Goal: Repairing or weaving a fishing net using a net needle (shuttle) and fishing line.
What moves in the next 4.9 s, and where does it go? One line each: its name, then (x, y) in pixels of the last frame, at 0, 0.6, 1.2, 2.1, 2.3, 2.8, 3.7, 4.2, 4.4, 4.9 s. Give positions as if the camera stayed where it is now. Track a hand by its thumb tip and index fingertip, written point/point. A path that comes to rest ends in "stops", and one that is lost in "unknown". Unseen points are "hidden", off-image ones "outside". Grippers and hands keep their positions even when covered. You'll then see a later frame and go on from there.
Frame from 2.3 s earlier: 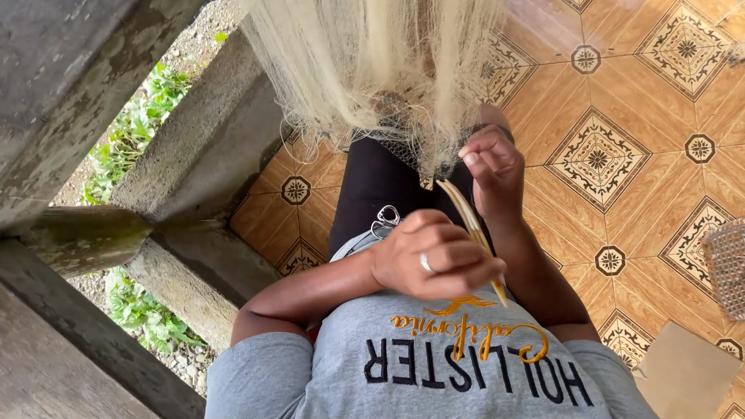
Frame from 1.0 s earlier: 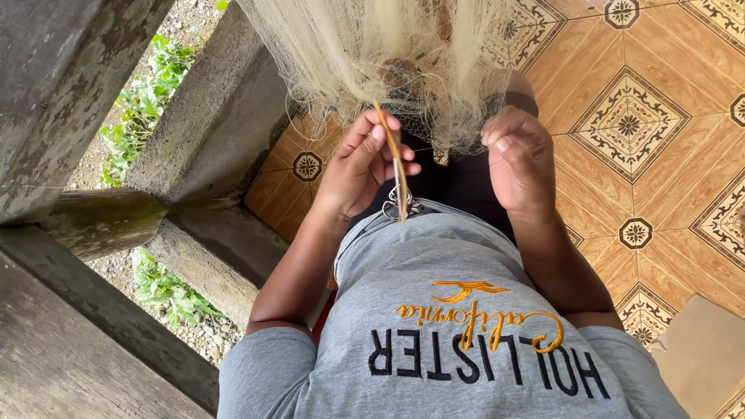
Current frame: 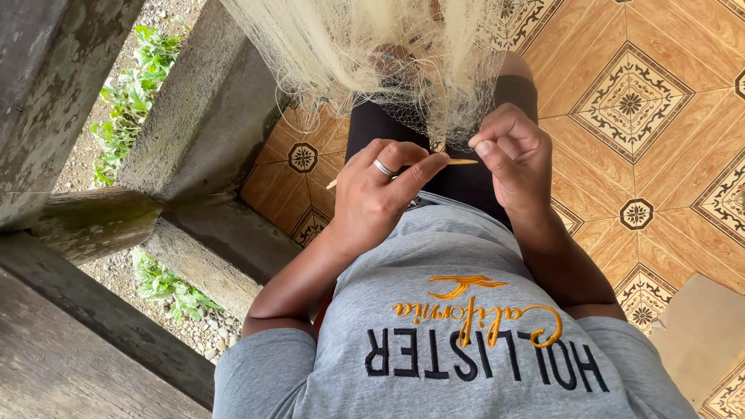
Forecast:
orange net needle: (402, 166) (406, 160) (406, 161) (426, 177) (430, 185) (483, 226) (396, 192) (414, 185) (411, 183) (410, 171)
left hand: (429, 168)/(446, 156) (429, 152)/(438, 145) (430, 155)/(438, 148) (455, 180)/(465, 164) (466, 188)/(480, 177) (504, 275)/(512, 276) (358, 172)/(365, 163) (409, 159)/(422, 148) (407, 157)/(420, 148) (433, 168)/(436, 167)
right hand: (476, 143)/(475, 146) (473, 152)/(470, 155) (475, 157)/(473, 162) (464, 149)/(459, 151) (457, 150)/(456, 152) (462, 144)/(459, 146) (454, 149)/(454, 149) (446, 149)/(444, 148) stops

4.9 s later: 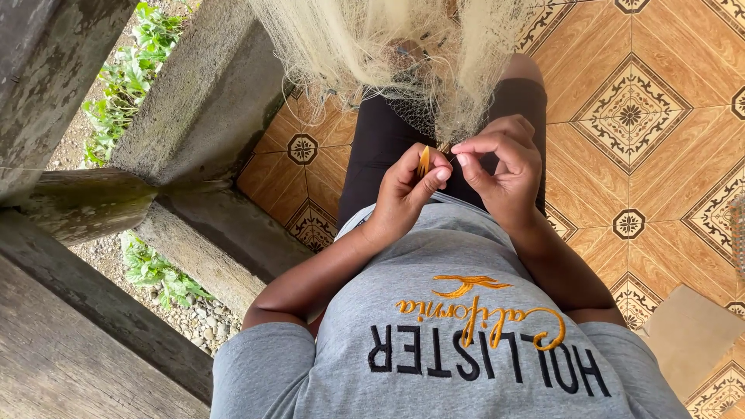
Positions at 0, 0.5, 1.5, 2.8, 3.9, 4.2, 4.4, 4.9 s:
orange net needle: (424, 170) (423, 160) (424, 167) (410, 163) (427, 166) (426, 161) stops
cream-colored fishing net: (390, 58) (392, 59) (391, 59) (400, 58) (407, 58) stops
left hand: (447, 169)/(450, 168) (452, 161)/(445, 166) (456, 170)/(449, 174) (443, 149)/(443, 154) (460, 168)/(460, 166) (471, 172)/(465, 147) (473, 167)/(467, 150) (467, 160)/(464, 154)
right hand: (459, 152)/(455, 149) (455, 154)/(451, 151) (458, 145)/(456, 142) (459, 153)/(455, 151) (491, 157)/(473, 153) (485, 161)/(468, 156) stops

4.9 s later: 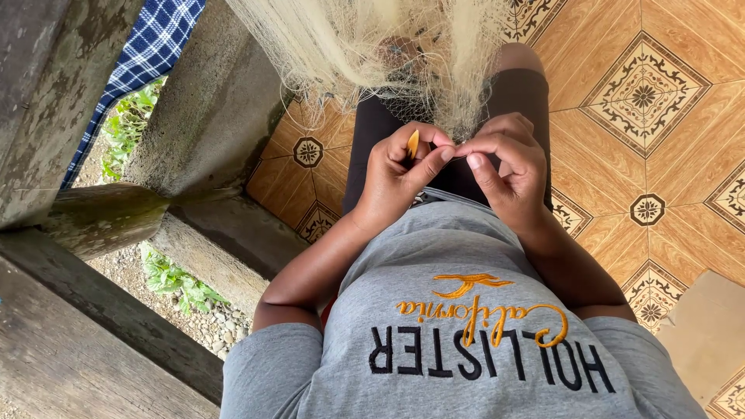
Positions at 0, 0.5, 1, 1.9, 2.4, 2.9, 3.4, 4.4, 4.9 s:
orange net needle: (412, 154) (414, 153) (411, 151) (403, 155) (428, 172) (415, 181) (410, 183) (378, 142) (390, 125)
left hand: (454, 153)/(450, 148) (460, 156)/(455, 147) (452, 157)/(450, 149) (441, 158)/(442, 158) (458, 173)/(464, 171) (447, 174)/(454, 168) (453, 169)/(470, 170) (405, 138)/(415, 114) (421, 113)/(424, 124)
right hand: (471, 154)/(456, 154) (465, 155)/(456, 158) (464, 152)/(455, 155) (477, 141)/(467, 138) (463, 154)/(457, 143) (453, 165)/(454, 159) (471, 148)/(469, 149) (452, 150)/(442, 141) (454, 144)/(439, 143)

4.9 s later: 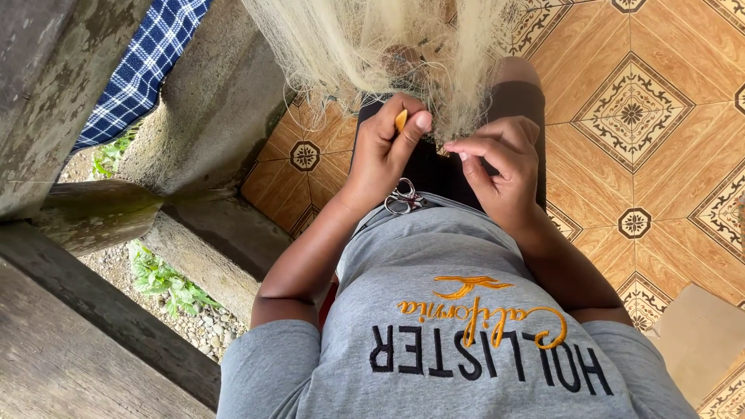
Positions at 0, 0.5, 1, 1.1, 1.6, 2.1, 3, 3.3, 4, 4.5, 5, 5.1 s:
orange net needle: (398, 127) (392, 125) (376, 145) (373, 150) (439, 133) (405, 140) (398, 166) (396, 167) (399, 165) (400, 160) (379, 161) (377, 160)
cream-colored fishing net: (389, 58) (390, 57) (392, 55) (393, 53) (398, 39) (405, 37) (403, 53) (399, 55) (396, 56) (396, 55) (401, 52) (405, 51)
left hand: (429, 116)/(431, 127) (413, 116)/(417, 130) (408, 131)/(388, 101) (403, 137)/(385, 111) (465, 120)/(477, 90) (442, 129)/(440, 127) (430, 153)/(410, 154) (418, 148)/(426, 151) (415, 143)/(423, 149) (418, 140)/(428, 137) (392, 129)/(394, 109) (385, 131)/(384, 110)
right hand: (460, 149)/(445, 147) (472, 129)/(453, 147) (490, 140)/(465, 146) (499, 139)/(475, 142) (523, 144)/(503, 148) (510, 145)/(493, 132) (469, 154)/(457, 139) (471, 148)/(459, 140) (473, 140)/(457, 140) (476, 135)/(460, 131) (494, 133)/(484, 127) (499, 131)/(491, 121)

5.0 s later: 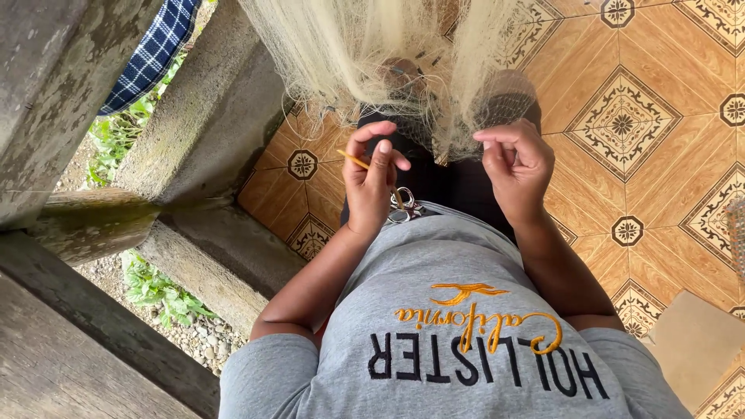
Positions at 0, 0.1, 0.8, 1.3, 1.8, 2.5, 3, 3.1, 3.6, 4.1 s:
orange net needle: (372, 171) (370, 171) (402, 186) (400, 156) (388, 156) (375, 174) (383, 180) (383, 181) (375, 170) (386, 158)
left hand: (384, 140)/(386, 120) (377, 142)/(376, 121) (425, 193)/(423, 190) (434, 146)/(428, 121) (417, 142)/(413, 146) (398, 164)/(391, 169) (415, 175)/(404, 176) (418, 176)/(406, 176) (391, 152)/(389, 161) (401, 141)/(402, 150)
right hand: (484, 142)/(474, 137) (489, 140)/(480, 131) (520, 126)/(531, 112) (487, 150)/(484, 137) (487, 152)/(481, 126) (466, 173)/(444, 154) (491, 153)/(482, 151) (503, 140)/(495, 138) (556, 124)/(542, 123) (515, 142)/(518, 140)

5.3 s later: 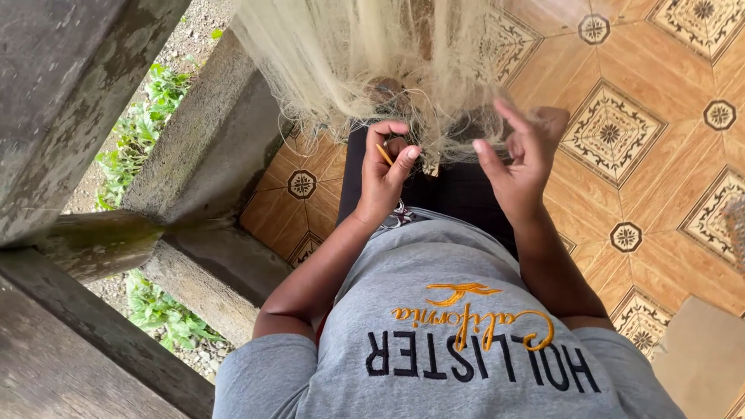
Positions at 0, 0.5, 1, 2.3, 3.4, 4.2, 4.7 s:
orange net needle: (387, 157) (377, 151) (360, 157) (352, 151) (349, 152) (375, 162) (371, 167)
cream-colored fishing net: (378, 72) (387, 76) (385, 78) (378, 81) stops
left hand: (413, 147)/(403, 133) (400, 137)/(396, 140) (374, 133)/(372, 138) (364, 128)/(363, 131) (359, 132)/(363, 138) (391, 145)/(389, 150) (385, 150)/(388, 156)
right hand: (478, 135)/(502, 98) (476, 142)/(499, 104) (474, 145)/(494, 102) (488, 147)/(496, 93) (475, 143)/(486, 109) (493, 136)/(497, 138) (499, 143)/(514, 123)

